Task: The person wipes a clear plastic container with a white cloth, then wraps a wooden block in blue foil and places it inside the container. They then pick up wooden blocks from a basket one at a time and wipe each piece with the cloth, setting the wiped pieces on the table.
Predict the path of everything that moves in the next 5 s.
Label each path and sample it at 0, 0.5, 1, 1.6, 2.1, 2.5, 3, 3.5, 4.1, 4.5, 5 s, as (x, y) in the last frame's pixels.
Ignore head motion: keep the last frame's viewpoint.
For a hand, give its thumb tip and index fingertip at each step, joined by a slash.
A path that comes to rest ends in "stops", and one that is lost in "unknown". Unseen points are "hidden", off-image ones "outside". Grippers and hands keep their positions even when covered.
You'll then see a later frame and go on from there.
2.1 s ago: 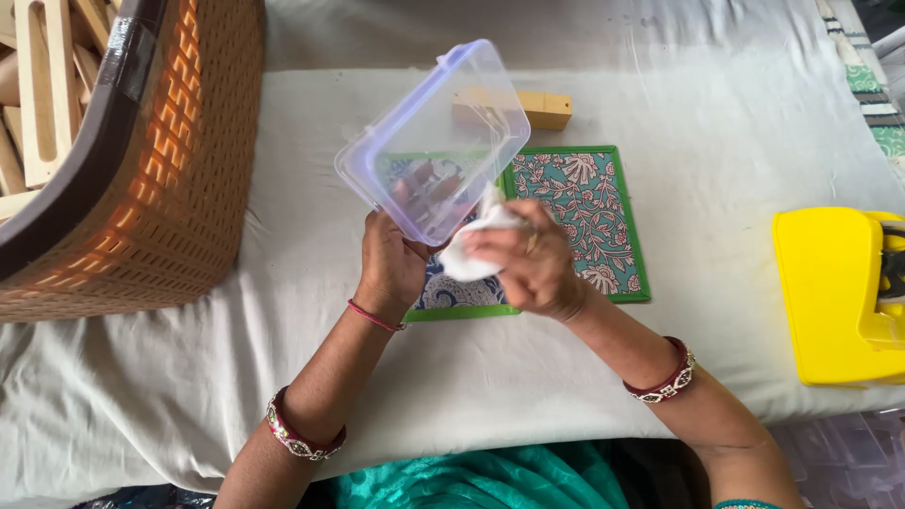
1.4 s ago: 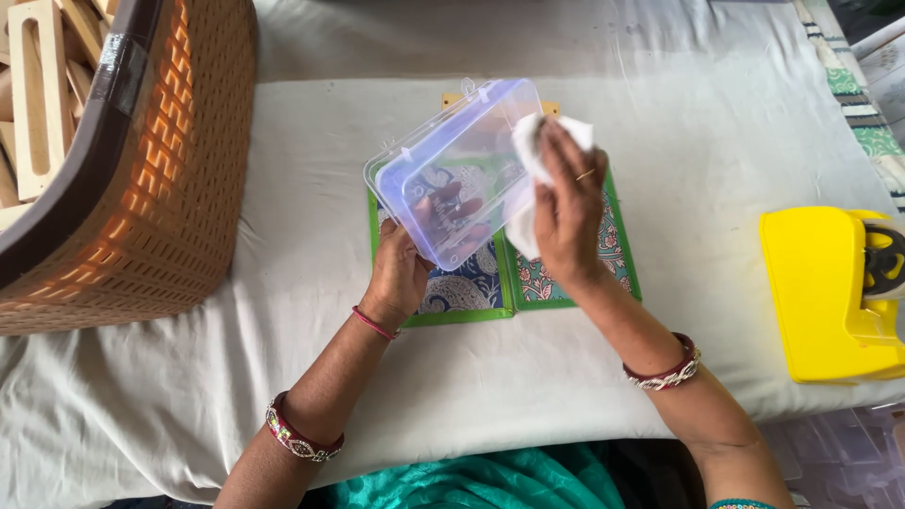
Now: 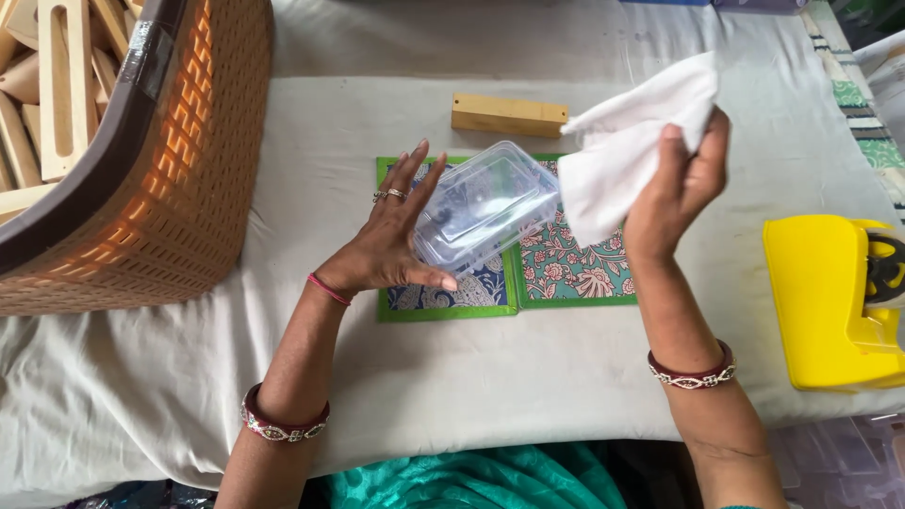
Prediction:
clear plastic hinged container: (485, 208) (460, 220) (468, 218) (478, 212) (481, 209) (469, 213) (476, 207) (502, 205) (509, 209) (511, 223) (473, 228)
white cloth: (632, 144) (503, 165) (475, 189) (495, 233) (463, 210) (542, 191) (553, 218) (518, 240) (564, 210) (549, 223) (574, 237)
left hand: (454, 295)/(443, 160) (446, 297)/(403, 163) (448, 295)/(397, 159) (449, 291)/(396, 157) (443, 291)/(392, 158) (449, 288)/(396, 160) (455, 225)/(377, 135) (470, 258)/(439, 153) (477, 267)/(465, 165) (483, 274)/(481, 177) (437, 215)/(410, 153)
right hand: (674, 132)/(678, 112) (489, 207)/(499, 159) (459, 239)/(439, 207) (486, 283)/(474, 253) (449, 268)/(418, 239) (554, 208)/(527, 185) (562, 203)/(553, 176) (507, 256)/(479, 244) (592, 212)/(557, 181) (534, 237)/(525, 216) (585, 228)/(556, 168)

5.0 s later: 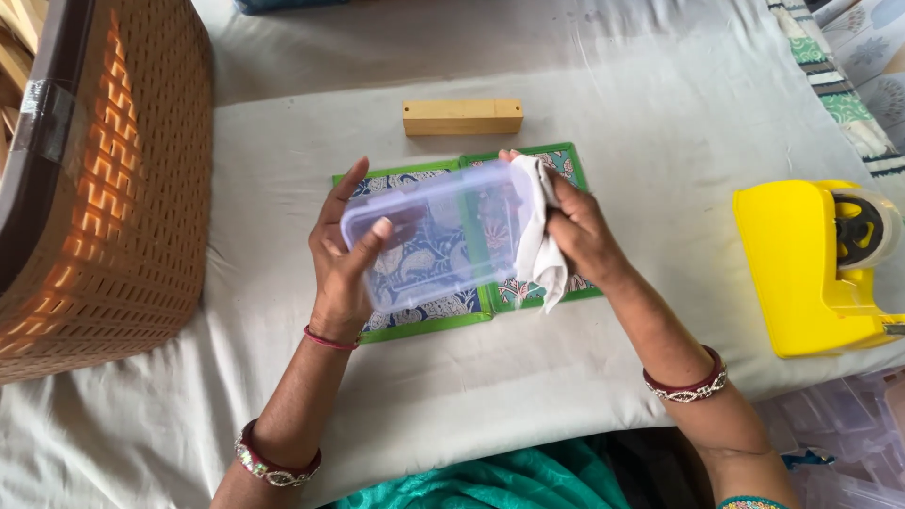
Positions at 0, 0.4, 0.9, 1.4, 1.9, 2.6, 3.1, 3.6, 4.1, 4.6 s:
clear plastic hinged container: (436, 235) (401, 198) (451, 200) (387, 160) (421, 172) (445, 232) (431, 231) (443, 230) stops
white cloth: (540, 233) (489, 263) (515, 242) (497, 248) (477, 271) (552, 196) (492, 226) (424, 228) (477, 263) (669, 238)
left hand: (393, 227)/(364, 164) (332, 200)/(342, 185) (406, 220)/(413, 203) (359, 205)/(375, 192) (412, 223)/(404, 197) (373, 197)/(371, 185) (413, 304)/(359, 173) (409, 302)/(352, 172) (411, 301)/(352, 173) (410, 300)/(360, 173)
right hand: (551, 222)/(514, 165) (498, 242)/(492, 192) (521, 211)/(515, 171) (508, 220)/(522, 190) (458, 281)/(437, 272) (573, 176)/(583, 149) (481, 232)/(479, 178) (405, 241)/(370, 203) (495, 267)/(454, 258) (588, 273)/(593, 196)

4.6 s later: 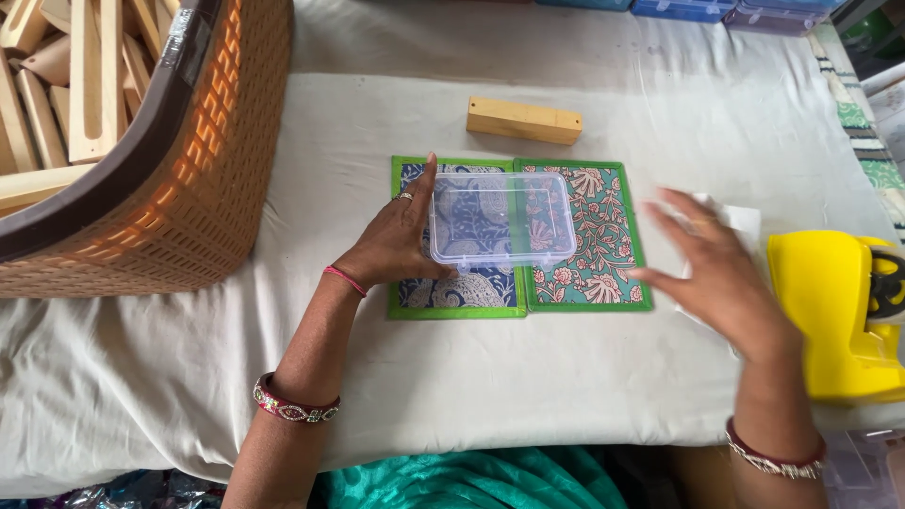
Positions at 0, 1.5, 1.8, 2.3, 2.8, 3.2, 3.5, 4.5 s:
clear plastic hinged container: (502, 218) (382, 125) (388, 84) (388, 69) (440, 57) (438, 86) stops
wooden block: (523, 120) (523, 120) (523, 120) (517, 111) (612, 127) (604, 124) (597, 133) hidden
left hand: (453, 282)/(427, 152) (312, 129)/(327, 132) (320, 58)/(332, 61) (328, 34)/(339, 37) (397, 20)/(386, 14) (372, 129)/(354, 103) (389, 197)/(375, 166) outside
right hand: (633, 277)/(648, 205) (510, 166)/(508, 153) (514, 157)/(518, 150) (524, 129)/(523, 83) (620, 149)/(619, 104) (613, 149)/(618, 98) (584, 142)/(595, 86) (451, 242)/(443, 205)

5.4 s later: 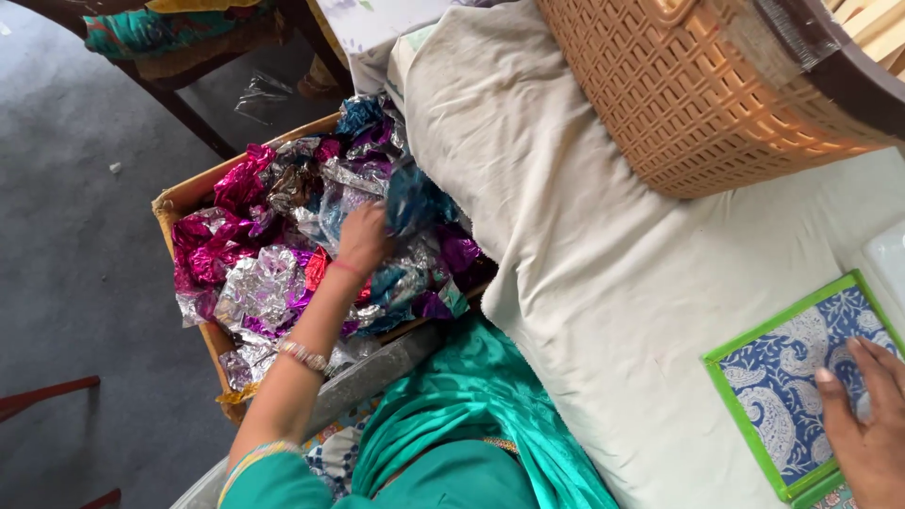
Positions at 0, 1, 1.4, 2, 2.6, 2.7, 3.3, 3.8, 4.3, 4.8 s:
blue and silver foil sheet: (414, 198) (396, 205) (435, 240) (479, 297) (688, 341) (745, 375) (820, 438) outside outside (891, 467)
left hand: (390, 230)/(392, 215) (386, 307)/(415, 291) (395, 303)/(407, 285) (458, 229)/(458, 183) (420, 237)/(436, 216) (425, 251)/(447, 211) (852, 405)/outside (835, 493)/(899, 459) (826, 497)/(889, 466) (799, 492)/(873, 476)
right hand: (823, 373)/(856, 361) (424, 230)/(383, 220) (518, 264)/(496, 255) (556, 340)/(539, 328) (804, 466)/(813, 430) (829, 489)/(848, 460) outside outside outside outside

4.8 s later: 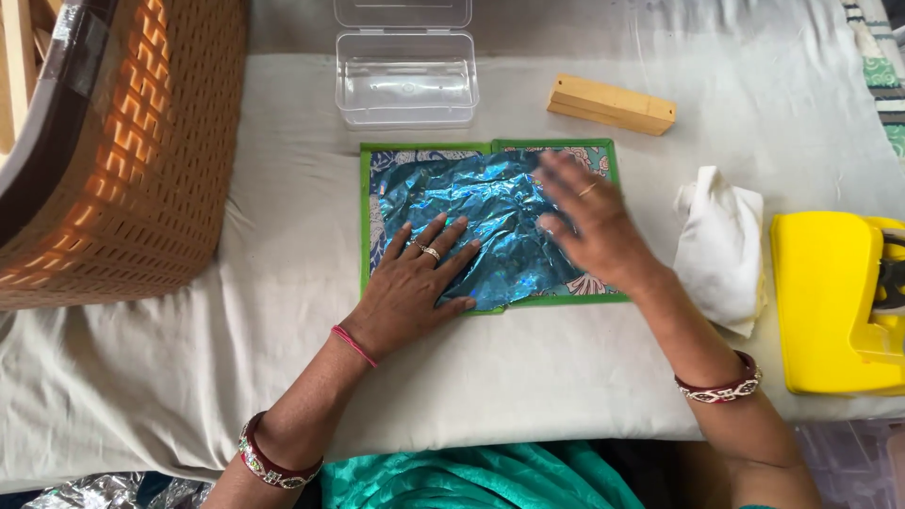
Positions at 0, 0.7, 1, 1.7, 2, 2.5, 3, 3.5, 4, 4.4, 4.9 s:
blue and silver foil sheet: (474, 226) (474, 232) (479, 227) (493, 216) (523, 214) (509, 224) (516, 246) (513, 244) (527, 251) stops
left hand: (473, 303)/(479, 240) (447, 252)/(443, 205) (533, 327)/(530, 229) (524, 273)/(536, 235) (483, 228)/(515, 230) (450, 203)/(491, 200) (463, 205)/(447, 179) (449, 207)/(417, 145) (535, 261)/(535, 206) stops
right hand: (548, 211)/(549, 169) (543, 227)/(539, 183) (546, 229)/(540, 183) (600, 167)/(595, 153) (644, 176)/(611, 131) (573, 249)/(551, 202) (547, 230)/(551, 228) (568, 194)/(575, 161) (575, 189)/(589, 148) (637, 121)/(650, 74) (615, 124)/(614, 83)

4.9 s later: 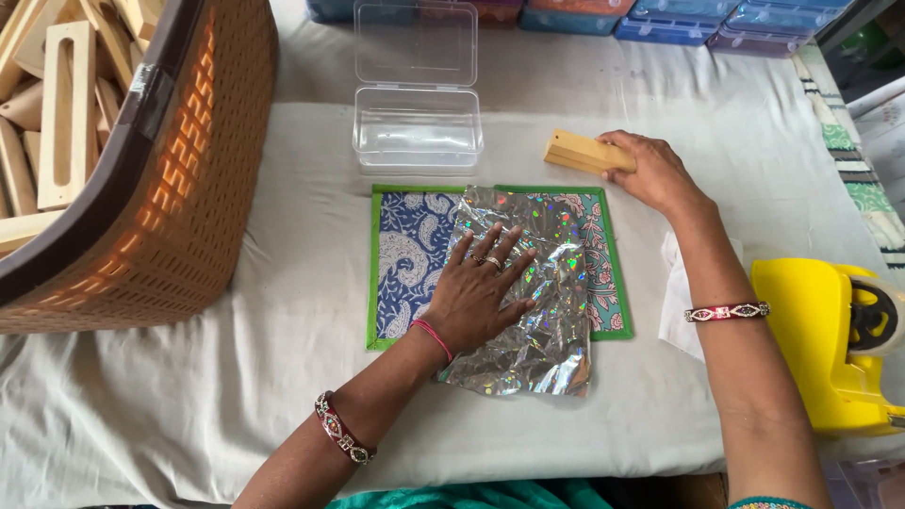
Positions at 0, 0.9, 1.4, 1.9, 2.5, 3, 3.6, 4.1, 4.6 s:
wooden block: (600, 157) (521, 229) (520, 232) (517, 236) (518, 234) (522, 236) (523, 239) (522, 242) (528, 245)
blue and silver foil sheet: (519, 290) (512, 301) (517, 294) (528, 281) (521, 289) (523, 285) (523, 283) (531, 277) (538, 265)
left hand: (533, 301)/(530, 249) (468, 284)/(474, 251) (436, 215)/(436, 191) (445, 210)/(443, 181) (460, 199)/(455, 190) (470, 251)/(476, 206) (486, 259)/(478, 200) (483, 238)/(475, 213) (486, 241)/(480, 214)
right hand: (602, 175)/(600, 139) (526, 254)/(531, 212) (527, 256)/(526, 211) (529, 258)/(523, 215) (528, 258)/(523, 218) (543, 239)/(539, 202) (573, 205)/(569, 193) (552, 220)/(556, 201) (554, 215)/(552, 200)

